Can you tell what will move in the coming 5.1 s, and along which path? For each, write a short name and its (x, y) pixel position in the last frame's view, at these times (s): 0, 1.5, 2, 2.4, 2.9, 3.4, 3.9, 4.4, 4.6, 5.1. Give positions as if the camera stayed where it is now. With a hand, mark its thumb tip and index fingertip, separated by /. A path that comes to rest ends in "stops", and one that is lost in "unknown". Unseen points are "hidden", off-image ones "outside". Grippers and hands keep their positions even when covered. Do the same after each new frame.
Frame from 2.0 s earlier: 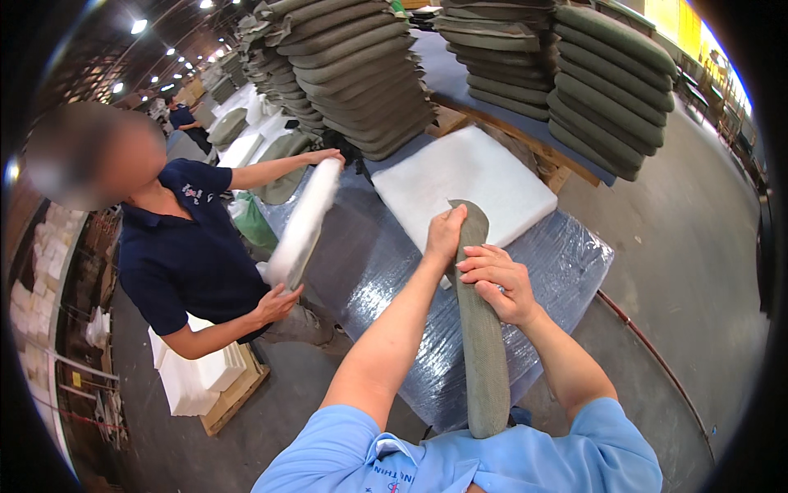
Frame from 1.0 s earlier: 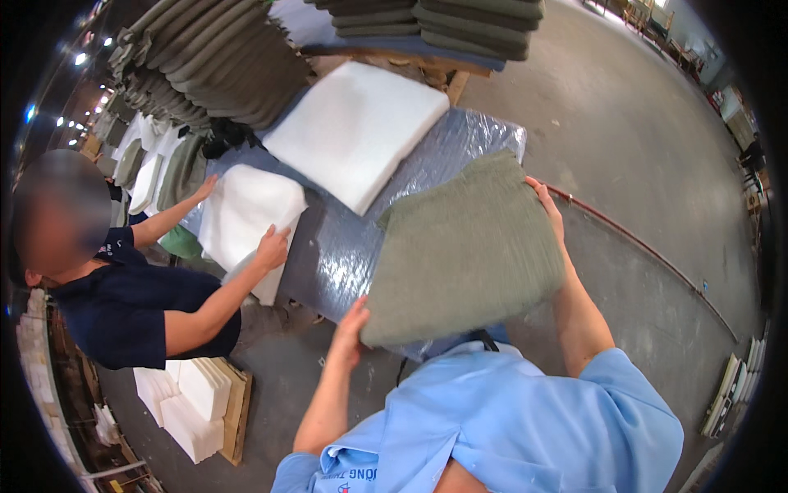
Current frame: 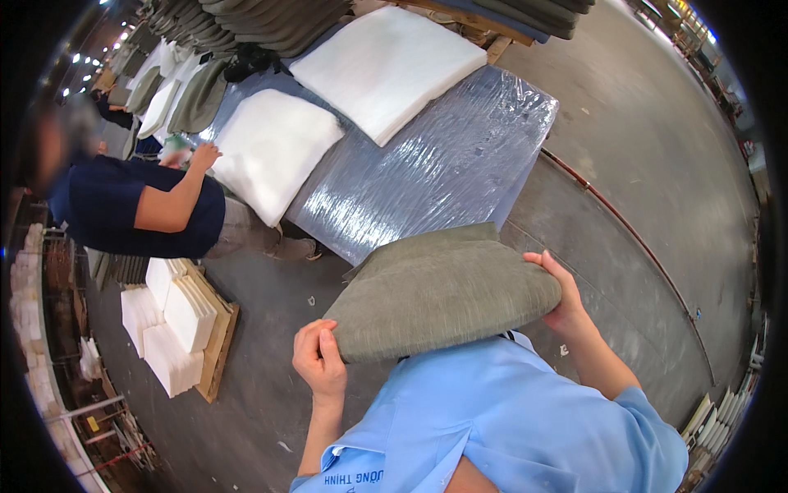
olive green fabric seat cushion: (441, 296) (444, 332) (442, 333) (443, 327) (450, 328) (436, 326) (441, 325) (445, 325) (445, 318) (440, 317)
left hand: (322, 331)/(331, 327) (411, 247)/(410, 246) (417, 249)/(408, 255) (416, 239)/(408, 243) (416, 241)/(408, 243) (418, 252)/(400, 255) (409, 247)/(395, 258) (406, 246)/(397, 256) (410, 245)/(399, 254) (394, 252)/(383, 261)
right hand: (548, 251)/(526, 257) (423, 246)/(432, 243) (427, 247)/(436, 247) (425, 238)/(435, 238) (431, 243)/(450, 246) (429, 235)/(446, 242) (427, 237)/(446, 245) (423, 256)/(447, 252) (423, 250)/(446, 247) (439, 249)/(458, 245)

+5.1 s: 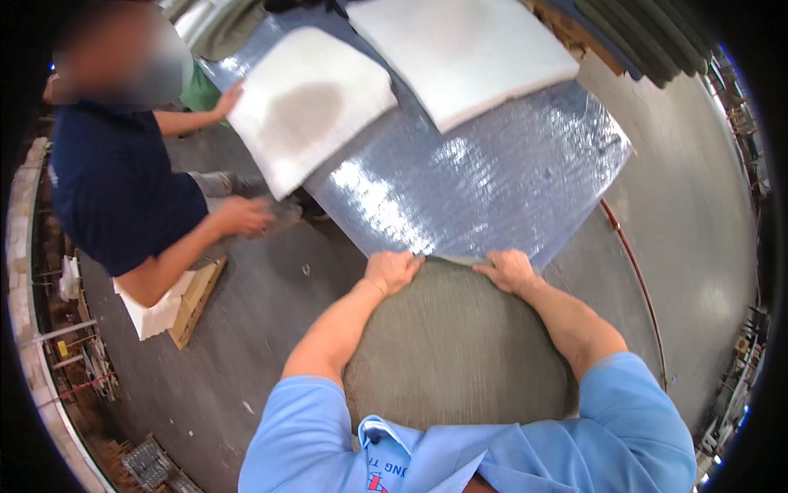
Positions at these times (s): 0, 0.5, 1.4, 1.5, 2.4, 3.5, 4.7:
olive green fabric seat cushion: (456, 345) (452, 349) (453, 354) (452, 352) (487, 367) (470, 320) (452, 318)
left hand: (423, 260)/(406, 266) (416, 255)/(403, 253) (394, 291)/(394, 274) (390, 282)/(388, 267) (391, 369)/(392, 352) (295, 275)/(332, 268) (290, 336)/(303, 330)
right hand: (474, 271)/(493, 269) (472, 260)/(490, 265) (473, 260)/(489, 267) (472, 256)/(489, 261) (547, 396)/(562, 353) (617, 290)/(595, 268) (650, 236)/(608, 244)

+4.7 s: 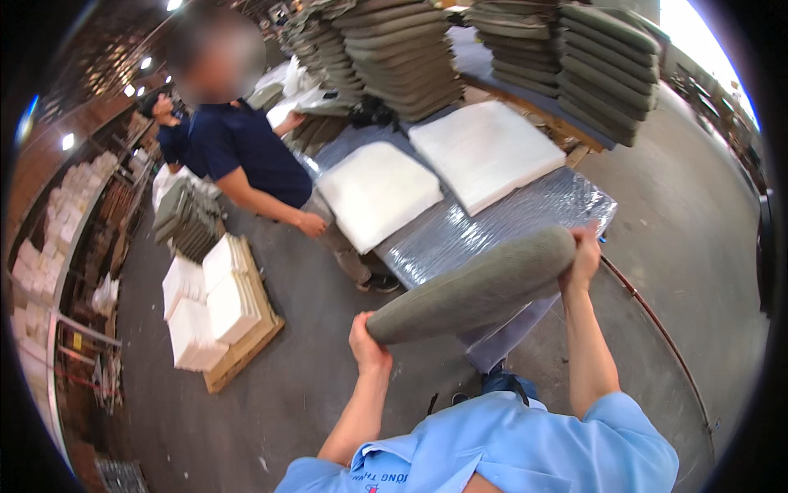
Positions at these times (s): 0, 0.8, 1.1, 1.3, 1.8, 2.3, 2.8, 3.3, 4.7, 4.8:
olive green fabric seat cushion: (474, 290) (503, 275) (519, 270) (517, 268) (521, 255) (535, 249) (537, 251) (543, 254) (530, 236) (527, 232)
left hand: (363, 315)/(374, 313) (485, 323)/(465, 281) (504, 325)/(490, 280) (514, 328)/(484, 277) (514, 308)/(489, 267) (519, 310)/(501, 271) (515, 321)/(508, 278) (541, 336)/(542, 277) (520, 202)/(510, 192) (514, 211)/(497, 198)
right hand: (595, 221)/(568, 236) (473, 240)/(476, 244) (515, 218)/(510, 214) (520, 205)/(512, 206) (529, 186)/(518, 190) (529, 303)/(528, 267) (536, 301)/(532, 271) (561, 217)/(551, 202) (541, 271)/(547, 225) (533, 295)/(536, 243)

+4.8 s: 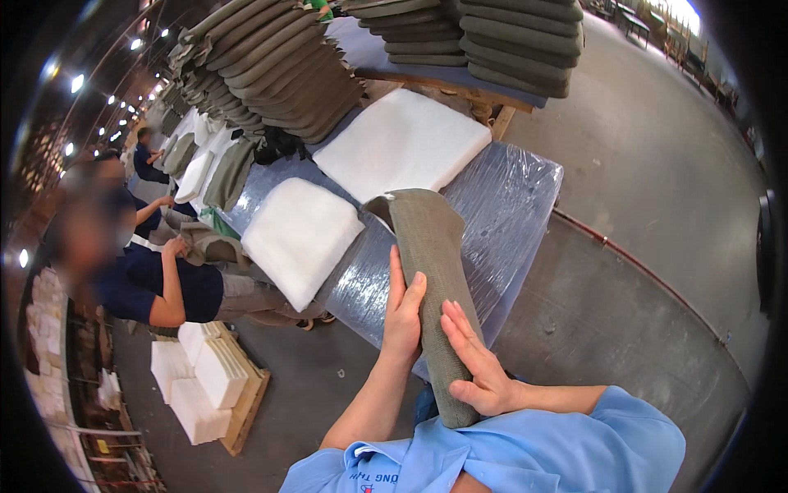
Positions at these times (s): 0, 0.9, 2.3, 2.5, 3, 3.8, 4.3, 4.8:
olive green fabric seat cushion: (437, 296) (420, 311) (408, 335) (407, 333) (403, 333) (414, 329) stops
left hand: (417, 273)/(400, 247) (364, 295)/(366, 266) (373, 341)/(343, 333) (372, 320)/(341, 316) (355, 309)/(348, 316) (389, 352)/(356, 351) (351, 308)/(332, 310) (337, 298)/(330, 300)
right hand: (452, 382)/(449, 312) (403, 343)/(400, 291) (404, 336)/(394, 305) (398, 332)/(390, 301) (391, 322)/(387, 291) (453, 356)/(447, 321) (418, 291)/(424, 256) (414, 275)/(423, 249)

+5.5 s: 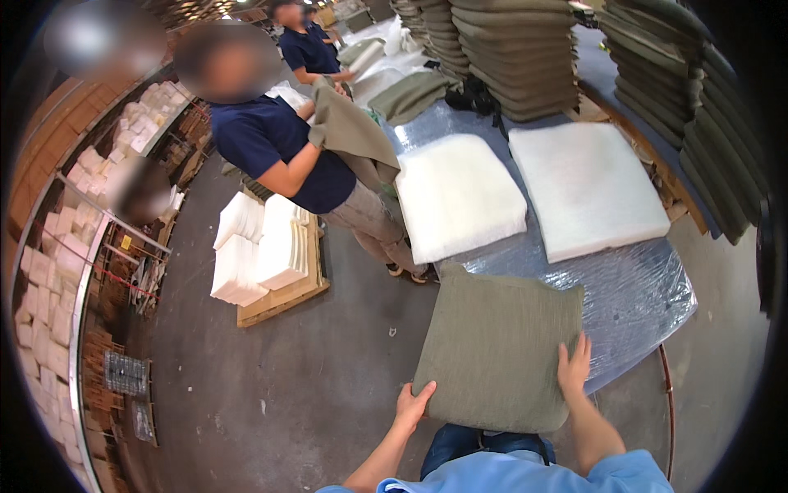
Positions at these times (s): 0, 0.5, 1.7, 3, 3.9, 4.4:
olive green fabric seat cushion: (497, 349) (538, 326) (544, 354) (542, 365) (521, 362) (535, 366)
left hand: (436, 379)/(423, 381) (551, 324)/(536, 273) (476, 448)/(517, 395) (619, 256)/(619, 275) (599, 229)/(606, 255) (607, 229)/(602, 222)
right hand: (561, 347)/(586, 329) (542, 373)/(533, 366) (620, 225)/(622, 224) (675, 256)/(660, 269) (558, 309)/(601, 286) (621, 255)/(629, 237)

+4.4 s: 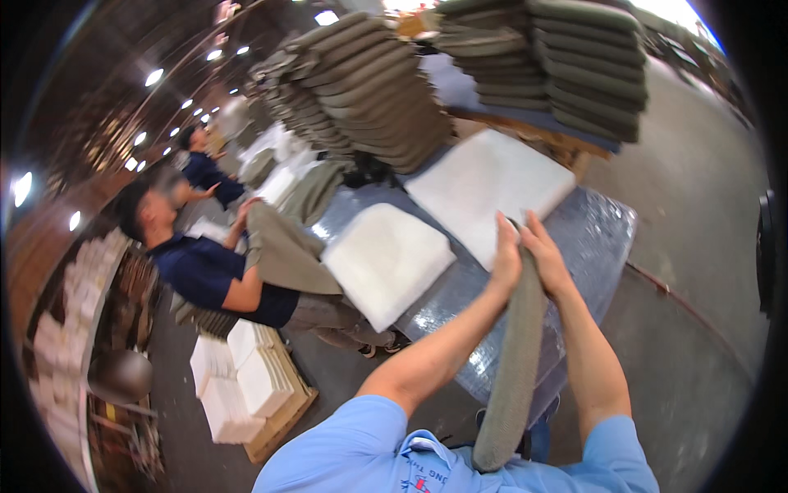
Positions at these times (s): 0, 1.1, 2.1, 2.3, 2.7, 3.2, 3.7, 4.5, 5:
olive green fabric seat cushion: (515, 351) (525, 353) (525, 341) (516, 344) (521, 342) (524, 343) (501, 341) (491, 360) (476, 353)
left hand: (503, 218)/(501, 216) (548, 270)/(523, 241) (546, 269)/(541, 254) (513, 274)/(515, 258) (506, 300)/(511, 283) (511, 335)/(511, 308) (502, 286)/(494, 265) (482, 287)/(481, 263) (460, 298)/(461, 278)
right hand: (523, 228)/(527, 212) (552, 221)/(533, 230) (556, 251)/(562, 236) (529, 365)/(543, 322) (524, 348)/(547, 300) (550, 301)/(552, 266) (513, 352)/(522, 313) (486, 243)/(492, 233) (483, 294)/(483, 272)

